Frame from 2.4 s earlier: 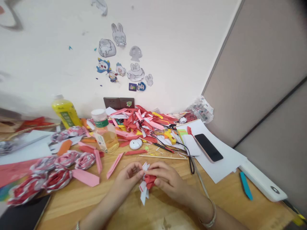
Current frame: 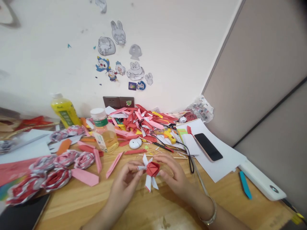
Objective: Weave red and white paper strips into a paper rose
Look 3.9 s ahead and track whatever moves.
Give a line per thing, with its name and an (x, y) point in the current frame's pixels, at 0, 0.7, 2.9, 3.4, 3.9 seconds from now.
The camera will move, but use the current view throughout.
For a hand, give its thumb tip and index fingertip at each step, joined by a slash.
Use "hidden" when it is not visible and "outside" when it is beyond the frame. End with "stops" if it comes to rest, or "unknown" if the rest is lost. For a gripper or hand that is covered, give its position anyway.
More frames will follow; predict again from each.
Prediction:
left hand: (143, 171)/(141, 173) (144, 172)/(141, 176) (149, 178)/(151, 172) (150, 179)/(152, 170) (153, 180)/(153, 170)

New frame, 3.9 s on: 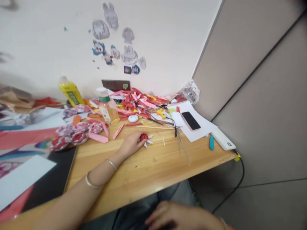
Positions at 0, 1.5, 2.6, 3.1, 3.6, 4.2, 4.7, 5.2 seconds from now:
red and white paper rose: (144, 138) (140, 135) (140, 135) (140, 135) (143, 137) (137, 139) stops
long wooden stick: (156, 127) (155, 127) (149, 129) (149, 130) (154, 129) stops
left hand: (146, 139)/(147, 134) (141, 135)/(142, 130) unknown
right hand: outside/(151, 223) (148, 125)/(147, 128) (142, 129)/(144, 130) (143, 130)/(144, 132) (145, 127)/(144, 130) (148, 129)/(141, 124) (144, 131)/(137, 129) (144, 131)/(137, 128)

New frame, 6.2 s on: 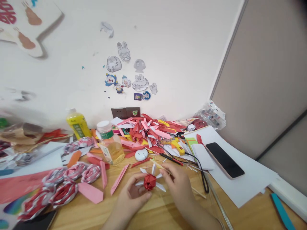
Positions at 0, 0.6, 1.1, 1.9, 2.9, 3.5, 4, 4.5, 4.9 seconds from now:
red and white paper rose: (150, 181) (153, 188) (146, 182) (148, 185) (148, 185) (149, 185) stops
long wooden stick: (177, 179) (177, 174) (176, 187) (181, 186) (182, 189) (182, 187) (180, 186) stops
left hand: (152, 194)/(148, 178) (154, 199)/(155, 178) (149, 188)/(148, 172) stops
right hand: (162, 168)/(158, 170) (162, 168)/(159, 169) (154, 182)/(147, 177) (155, 181)/(151, 183) (153, 180)/(155, 187) (154, 179)/(155, 185) (155, 179)/(156, 181) (154, 181)/(154, 181) (154, 179)/(154, 180)

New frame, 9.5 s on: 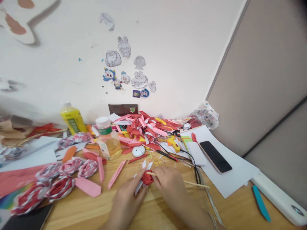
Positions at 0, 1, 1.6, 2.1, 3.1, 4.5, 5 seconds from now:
red and white paper rose: (147, 178) (148, 178) (148, 178) (148, 178) (148, 178) (147, 173) (144, 171)
left hand: (144, 185)/(147, 168) (146, 185)/(147, 168) (147, 185)/(148, 168) (147, 185)/(148, 167) (146, 185)/(147, 167) (145, 177)/(139, 159) (144, 173)/(133, 155)
right hand: (155, 173)/(154, 176) (157, 172)/(156, 181) (157, 174)/(155, 179) (159, 175)/(155, 177) (159, 176)/(155, 178) (159, 166)/(158, 167) (153, 175)/(152, 179)

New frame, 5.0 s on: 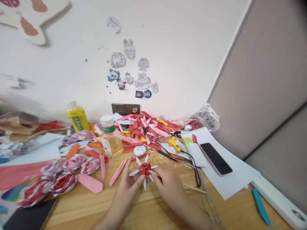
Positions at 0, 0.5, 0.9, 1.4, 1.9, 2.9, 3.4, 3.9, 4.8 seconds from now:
red and white paper rose: (145, 169) (141, 170) (147, 177) (145, 175) (147, 178) (148, 179) (148, 179) (148, 180) (149, 182)
long wooden stick: (177, 182) (175, 182) (175, 180) (179, 173) (175, 175) (176, 174) (176, 177) (177, 178) (179, 179)
left hand: (145, 171)/(134, 154) (147, 175)/(143, 163) (151, 184)/(150, 166) (147, 178)/(146, 166) (150, 183)/(150, 168) (150, 183)/(152, 171) (151, 185)/(153, 172) (151, 185)/(153, 172) (152, 187)/(156, 175)
right hand: (154, 174)/(153, 179) (151, 176)/(150, 173) (152, 179)/(150, 173) (157, 171)/(152, 171) (152, 179)/(148, 178) (152, 179)/(150, 182) (153, 181)/(152, 184) (154, 181)/(150, 183) (154, 182)/(151, 186)

